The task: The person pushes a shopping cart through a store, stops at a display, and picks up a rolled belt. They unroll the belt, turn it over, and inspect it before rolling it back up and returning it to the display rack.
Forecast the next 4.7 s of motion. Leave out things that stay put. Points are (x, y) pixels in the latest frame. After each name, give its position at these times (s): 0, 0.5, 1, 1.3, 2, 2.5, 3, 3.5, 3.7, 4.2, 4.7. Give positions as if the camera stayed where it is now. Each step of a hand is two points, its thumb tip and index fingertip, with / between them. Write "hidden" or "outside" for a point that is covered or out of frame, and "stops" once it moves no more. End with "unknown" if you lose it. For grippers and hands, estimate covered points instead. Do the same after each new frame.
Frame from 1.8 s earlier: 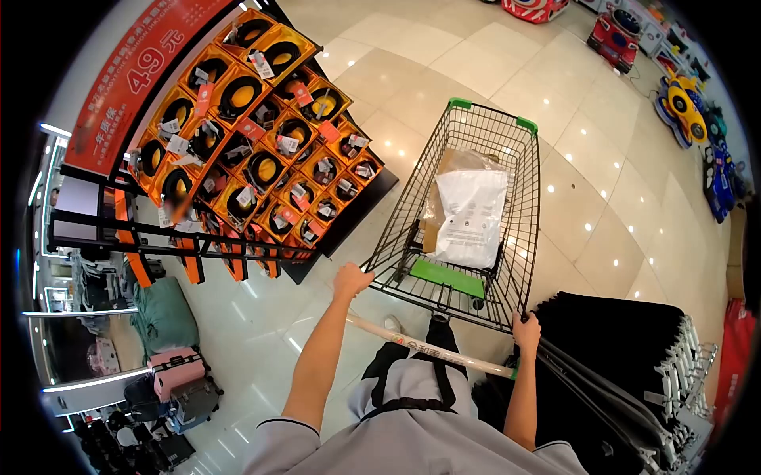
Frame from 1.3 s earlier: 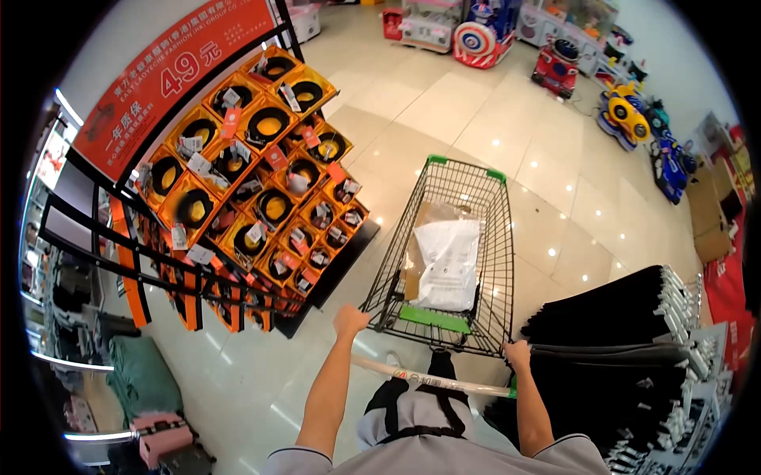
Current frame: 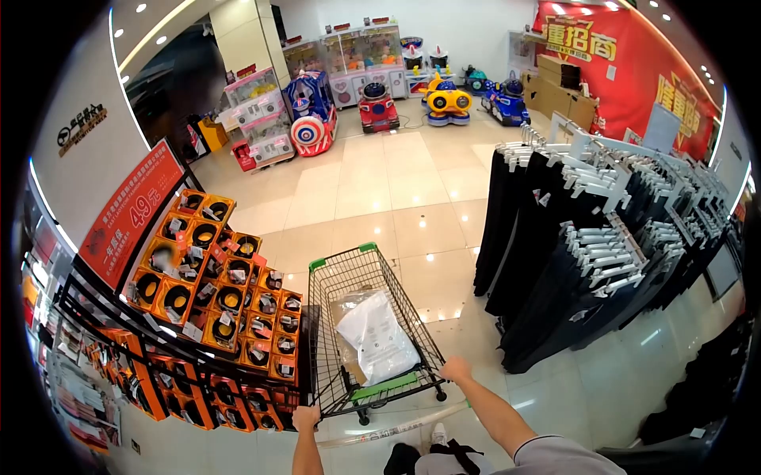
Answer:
wire shopping cart with green trim: (369, 338) (362, 378) (355, 416) (351, 440) outside outside outside outside outside outside outside
left hand: (317, 408)/(311, 417) (313, 441)/(305, 443) (320, 472)/outside outside outside outside outside outside outside outside outside
right hand: (445, 369)/(449, 369) (446, 412)/(452, 410) (446, 435)/(455, 430) (450, 450)/(457, 443) outside outside outside outside outside outside outside

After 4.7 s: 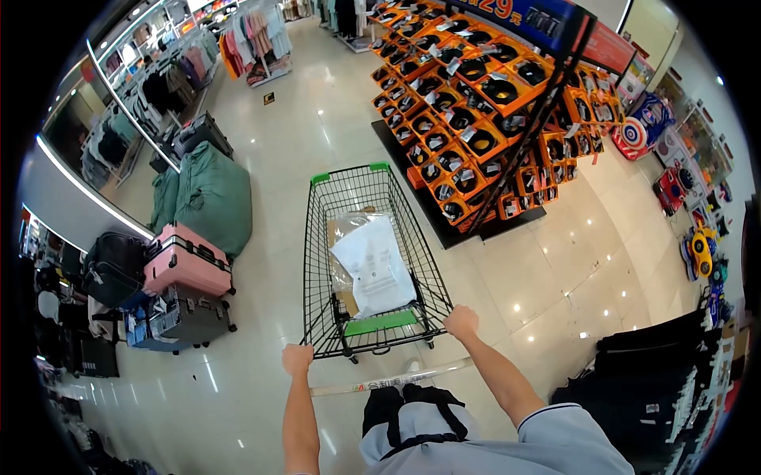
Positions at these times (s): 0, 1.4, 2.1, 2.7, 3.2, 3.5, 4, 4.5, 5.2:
wire shopping cart with green trim: (369, 271) (319, 160) (317, 115) (313, 90) (323, 97) (326, 85) (333, 62) (338, 60) (338, 52)
left hand: (304, 350)/(302, 356) (266, 223)/(262, 230) (268, 160)/(265, 165) (261, 129)/(258, 134) (268, 112)/(265, 118) unknown
right hand: (452, 319)/(457, 317) (380, 190)/(386, 191) (368, 138)/(372, 140) (346, 110)/(352, 112) (389, 140)/(387, 145) unknown

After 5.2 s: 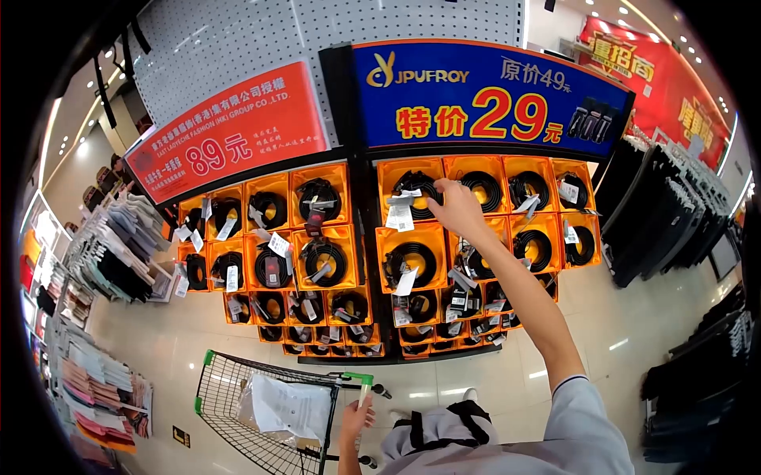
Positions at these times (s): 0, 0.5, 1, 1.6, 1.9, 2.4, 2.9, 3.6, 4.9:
black leather belt with tags: (415, 195) (414, 195) (402, 196) (375, 319) (390, 315) (401, 313) (398, 323) (399, 346) (412, 355)
left hand: (369, 397)/(371, 407) (368, 400)/(369, 408) (344, 395)/(350, 398) (388, 323)/(366, 305) (381, 326)/(369, 310) (380, 332)/(366, 303) (381, 358)/(367, 323) (398, 358)/(388, 335) (381, 331)/(394, 342)
right hand: (433, 198)/(439, 186) (428, 192)/(432, 187) (419, 194)/(421, 174) (395, 308)/(387, 291) (392, 313)/(388, 289) (401, 311)/(397, 299) (403, 324)/(404, 311) (405, 351)/(404, 333) (415, 367)/(420, 355)

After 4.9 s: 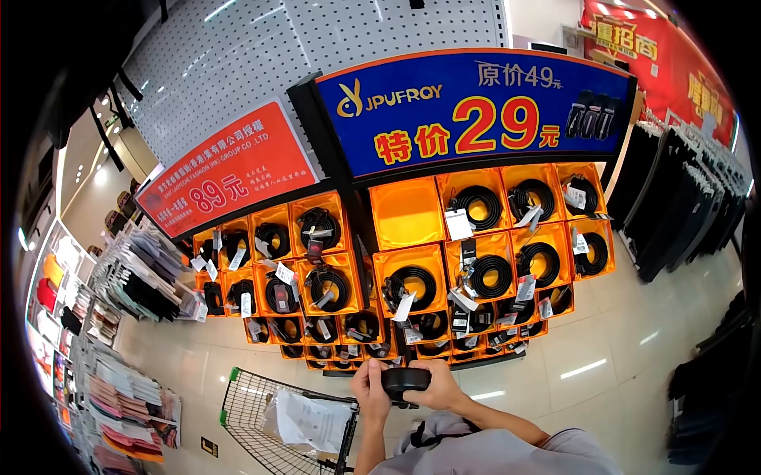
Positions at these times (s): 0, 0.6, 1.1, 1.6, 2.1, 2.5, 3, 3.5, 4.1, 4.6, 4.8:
black leather belt with tags: (405, 381) (377, 399) (414, 378) (444, 354) (415, 369) (432, 353) (410, 366) (424, 360) (419, 360) (409, 377) (429, 355)
left hand: (372, 360)/(386, 369) (330, 363)/(359, 375) (327, 355)/(346, 369) (336, 353)/(354, 368) (377, 342)/(395, 368) (367, 341)/(376, 363) (378, 339)/(387, 366) (386, 345)/(396, 371) (369, 348)/(380, 376) (379, 348)/(388, 370) (368, 346)/(380, 369)
right hand: (405, 394)/(411, 382) (386, 427)/(382, 401) (418, 393)/(416, 372) (463, 368)/(460, 343) (414, 376)/(410, 358) (438, 364)/(436, 351) (411, 379)/(404, 358) (419, 372)/(421, 354) (417, 376)/(415, 354) (405, 394)/(410, 383) (432, 370)/(430, 350)

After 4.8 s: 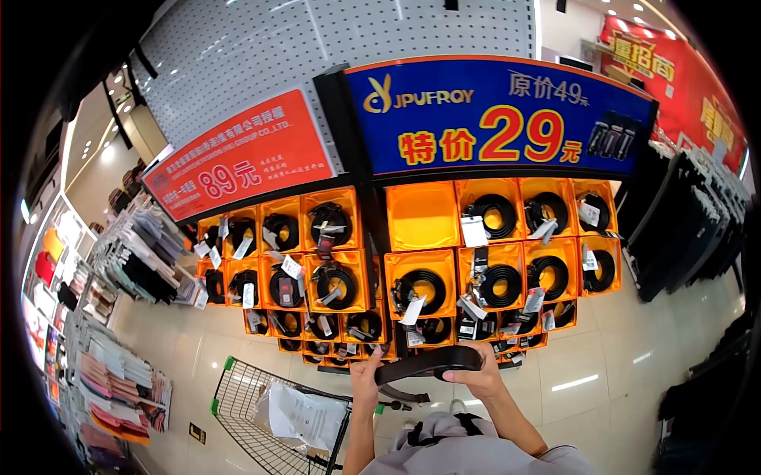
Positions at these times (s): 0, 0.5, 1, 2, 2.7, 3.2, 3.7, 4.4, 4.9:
black leather belt with tags: (438, 361) (416, 385) (416, 380) (419, 366) (413, 363) (413, 369) (414, 369) (402, 379) (397, 378)
left hand: (375, 348)/(385, 372) (395, 356)/(397, 381) (396, 350)/(399, 378) (416, 374)/(408, 359) (408, 374)/(405, 360) (405, 383)/(404, 361) (410, 384)/(404, 355) (409, 388)/(403, 367) (408, 385)/(403, 364)
right hand: (442, 377)/(441, 357) (410, 402)/(415, 387) (408, 393)/(411, 380) (426, 368)/(432, 356) (440, 342)/(414, 348) (446, 361)/(406, 365) (448, 360)/(407, 370) (430, 369)/(405, 378) (423, 368)/(415, 366)

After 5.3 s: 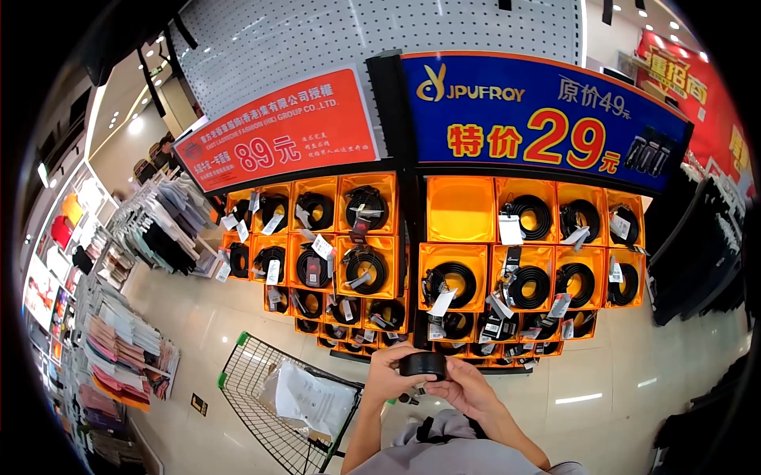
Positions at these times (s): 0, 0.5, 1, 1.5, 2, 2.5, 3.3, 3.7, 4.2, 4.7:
black leather belt with tags: (422, 366) (424, 361) (414, 379) (429, 388) (420, 395) (423, 402) (419, 397) (419, 405) (419, 411) (431, 386)
left hand: (434, 377)/(428, 357) (422, 357)/(429, 356) (404, 352)/(412, 369) (433, 361)/(440, 369) (419, 365)/(427, 376) (422, 375)/(427, 380) (413, 358)/(427, 381) (422, 370)/(430, 389) (423, 378)/(426, 392) (428, 357)/(429, 352)
right hand: (453, 359)/(437, 364) (444, 361)/(429, 362) (436, 374)/(419, 376) (431, 383)/(423, 379) (423, 382)/(418, 379) (428, 395)/(427, 403) (425, 387)/(425, 383) (421, 391)/(423, 364) (420, 407)/(417, 402) (432, 377)/(427, 363)

